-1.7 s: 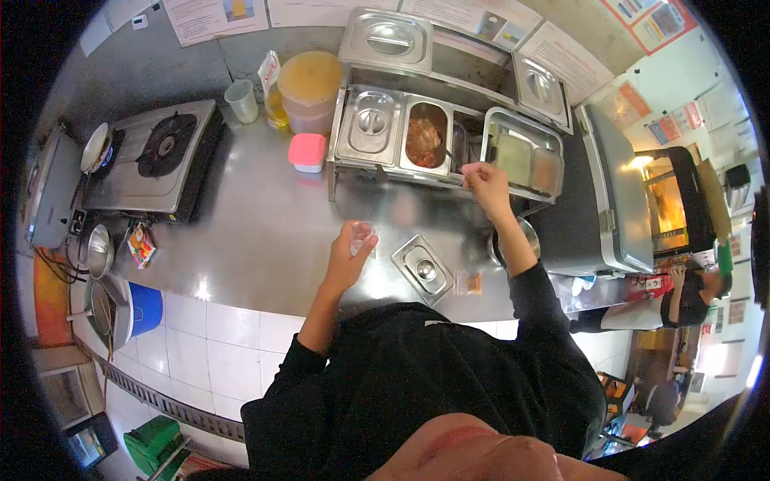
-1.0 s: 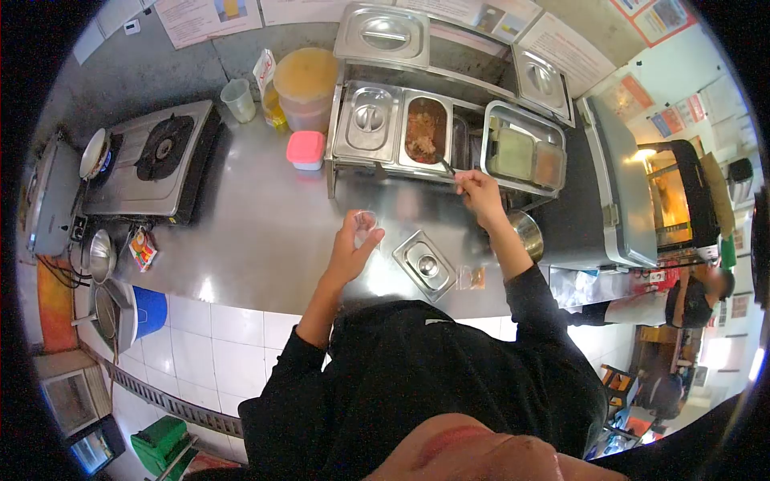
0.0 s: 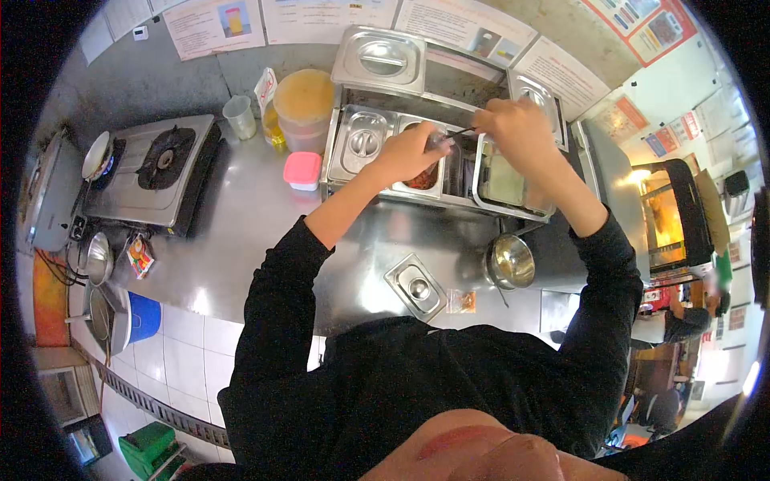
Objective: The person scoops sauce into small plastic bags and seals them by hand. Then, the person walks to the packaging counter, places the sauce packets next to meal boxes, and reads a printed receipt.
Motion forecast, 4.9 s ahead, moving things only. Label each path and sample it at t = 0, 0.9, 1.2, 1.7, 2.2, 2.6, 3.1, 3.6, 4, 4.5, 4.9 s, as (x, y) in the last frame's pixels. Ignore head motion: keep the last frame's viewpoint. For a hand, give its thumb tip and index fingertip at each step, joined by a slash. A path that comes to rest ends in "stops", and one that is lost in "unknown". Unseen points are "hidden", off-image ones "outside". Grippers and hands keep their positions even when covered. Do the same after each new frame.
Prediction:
small clear plastic sauce bag: (436, 143) (403, 173) (375, 246) (423, 275) (415, 287) (423, 292) (429, 272) (423, 284) (431, 291) (435, 279) (318, 323)
long black sauce spoon: (460, 132) (441, 171) (418, 190) stops
left hand: (451, 147)/(427, 135) (408, 175)/(396, 159) (393, 248)/(378, 239) (417, 272)/(419, 255) (406, 275)/(413, 268) (427, 274)/(428, 271) (416, 269)/(414, 268) (411, 263)/(411, 264) (430, 278)/(431, 277) (431, 264)/(429, 267) (312, 290)/(308, 295)
right hand: (486, 123)/(487, 123) (457, 177)/(455, 173) (407, 239)/(404, 237) (435, 276)/(430, 275) (427, 281)/(430, 277) (421, 286)/(420, 280) (444, 270)/(445, 267) (440, 278)/(437, 282) (441, 280)/(437, 279) (451, 269)/(446, 271) (485, 254)/(473, 269)

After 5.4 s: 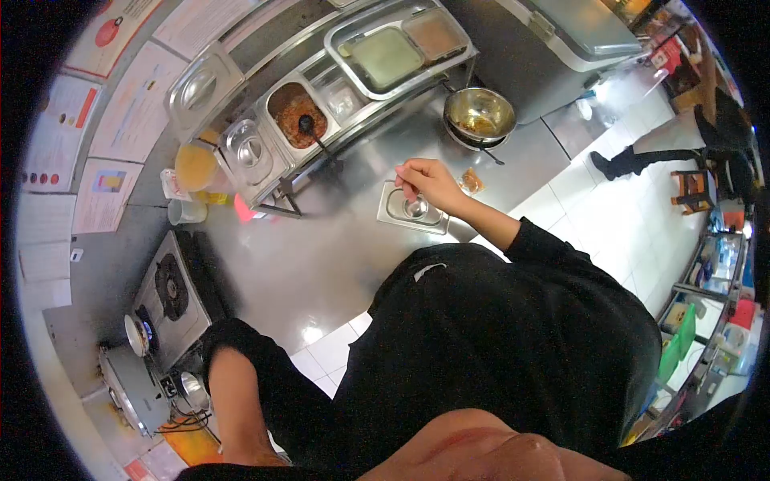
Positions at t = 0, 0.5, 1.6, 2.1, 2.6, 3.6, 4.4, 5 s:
small clear plastic sauce bag: hidden hidden hidden hidden hidden (343, 295) (639, 260) (696, 196)
small clear plastic sauce bag: (470, 180) (470, 180) (470, 180) (470, 180) (470, 180) hidden (607, 279) hidden
small steel pan lid: (414, 207) (414, 207) (398, 208) (311, 128) (276, 124) hidden hidden hidden
left hand: outside outside outside outside outside (311, 298)/(333, 268) (644, 238)/(641, 246) (697, 197)/(697, 198)
right hand: (400, 168)/(400, 184) (408, 178)/(411, 181) (433, 190)/(429, 177) (324, 82)/(293, 54) (297, 157)/(276, 157) (469, 195)/(467, 182) (614, 281)/(615, 279) (635, 304)/(635, 305)

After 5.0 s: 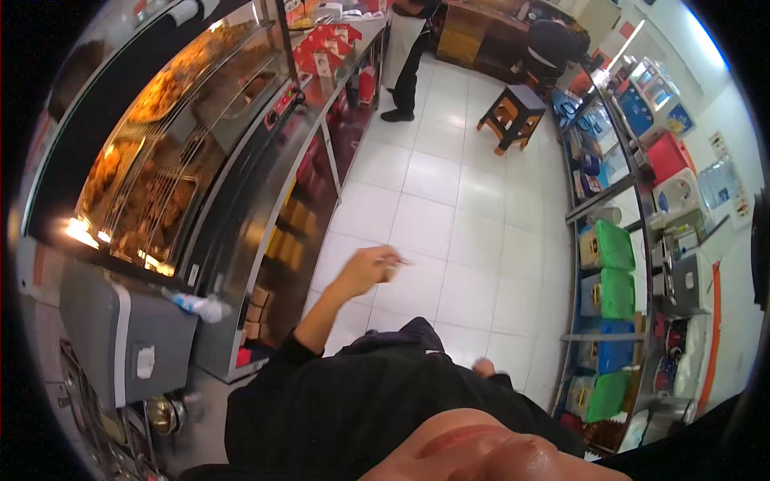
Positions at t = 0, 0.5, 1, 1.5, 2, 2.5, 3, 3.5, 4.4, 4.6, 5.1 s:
small clear plastic sauce bag: (391, 263) (483, 162) (420, 95) (492, 55) (452, 40) (459, 15) (432, 10) (395, 2) (383, 8) stops
left hand: (393, 262)/(398, 262) (490, 139)/(493, 142) (427, 69)/(428, 72) (496, 38)/(498, 40) (457, 22)/(458, 24) (460, 1)/(460, 3) outside outside outside outside outside
right hand: (475, 369)/(475, 369) (493, 252)/(495, 254) (481, 128)/(484, 128) (520, 154)/(522, 158) (479, 50)/(480, 50) (494, 70)/(497, 73) (449, 40)/(449, 40) outside outside outside outside

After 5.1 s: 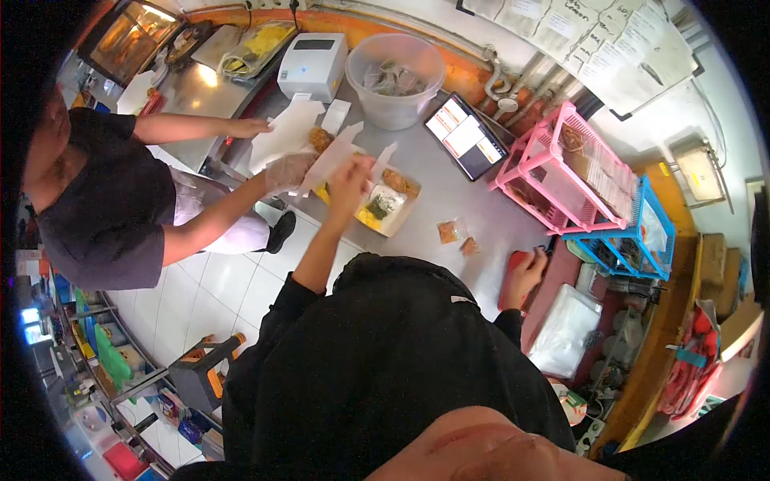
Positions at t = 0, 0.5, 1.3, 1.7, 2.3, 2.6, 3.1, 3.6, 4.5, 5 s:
black pen: (533, 257) (455, 236) (461, 245) (452, 227) (453, 231) (453, 235) (447, 239) (441, 258) stops
left hand: (366, 162)/(372, 160) (374, 164)/(374, 158) (318, 103)/(319, 99) (285, 119)/(302, 111) (269, 105)/(283, 94) (348, 149)/(325, 130) (322, 155)/(315, 129) (284, 158)/(283, 153) (310, 193)/(302, 187) (309, 194)/(300, 189)
right hand: (531, 249)/(537, 248) (447, 225)/(451, 226) (456, 234)/(460, 236) (445, 216)/(446, 224) (445, 219)/(447, 232) (444, 225)/(447, 234) (436, 228)/(438, 238) (433, 248)/(435, 255) stops

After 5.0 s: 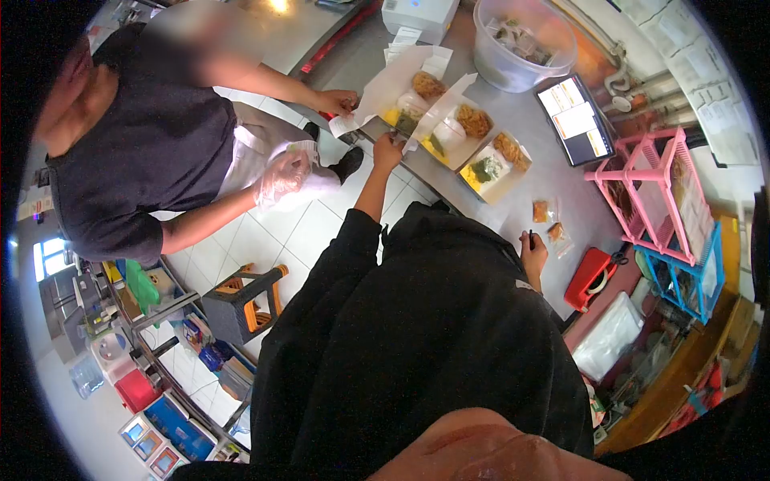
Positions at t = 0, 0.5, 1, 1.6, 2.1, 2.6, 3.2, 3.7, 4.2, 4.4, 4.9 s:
black pen: (531, 240) (531, 235) (529, 236) (527, 234) (538, 182) hidden hidden (594, 272) (619, 271) (632, 267) (634, 292)
printed paper receipt: (345, 123) (345, 123) (345, 123) (376, 139) (536, 161) (619, 217) (608, 209) (596, 231) (589, 245) (589, 223) (577, 200)
left hand: (406, 139)/(394, 130) (388, 136)/(382, 129) (370, 127)/(352, 120) (383, 151)/(376, 143) (509, 127)/(492, 87) (570, 173)/(580, 182) (602, 168)/(629, 153) (594, 216)/(610, 230) (600, 213)/(619, 253) (589, 169)/(629, 211) (574, 138)/(626, 175)
right hand: (527, 229)/(524, 236) (524, 224)/(523, 231) (522, 226)/(523, 234) (521, 223)/(521, 230) (529, 177)/(523, 175) (555, 219)/(558, 215) (553, 233)/(559, 226) (606, 243)/(601, 233) (659, 285)/(630, 240) (644, 258)/(637, 241) (637, 260)/(640, 262)

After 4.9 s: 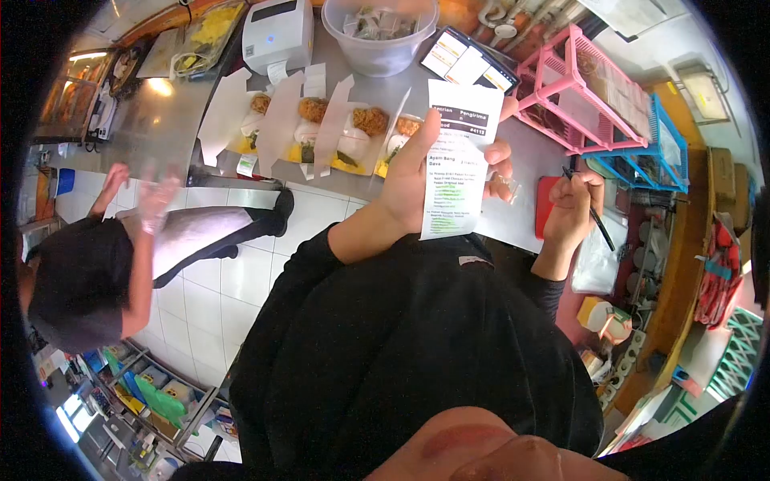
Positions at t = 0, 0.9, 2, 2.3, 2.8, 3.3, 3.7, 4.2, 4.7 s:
black pen: (588, 208) (583, 208) (578, 201) (576, 199) (575, 197) (574, 201) stops
printed paper receipt: (458, 160) (457, 167) (446, 159) (445, 157) (445, 156) (448, 160) (449, 165) (447, 167) (442, 166)
left hand: (423, 101)/(509, 103) (424, 106)/(508, 111) (419, 100)/(490, 98) (417, 98)/(487, 97) (416, 97)/(487, 95) (422, 102)/(490, 101) (424, 103)/(493, 106) (420, 106)/(490, 107) (414, 106)/(484, 104)

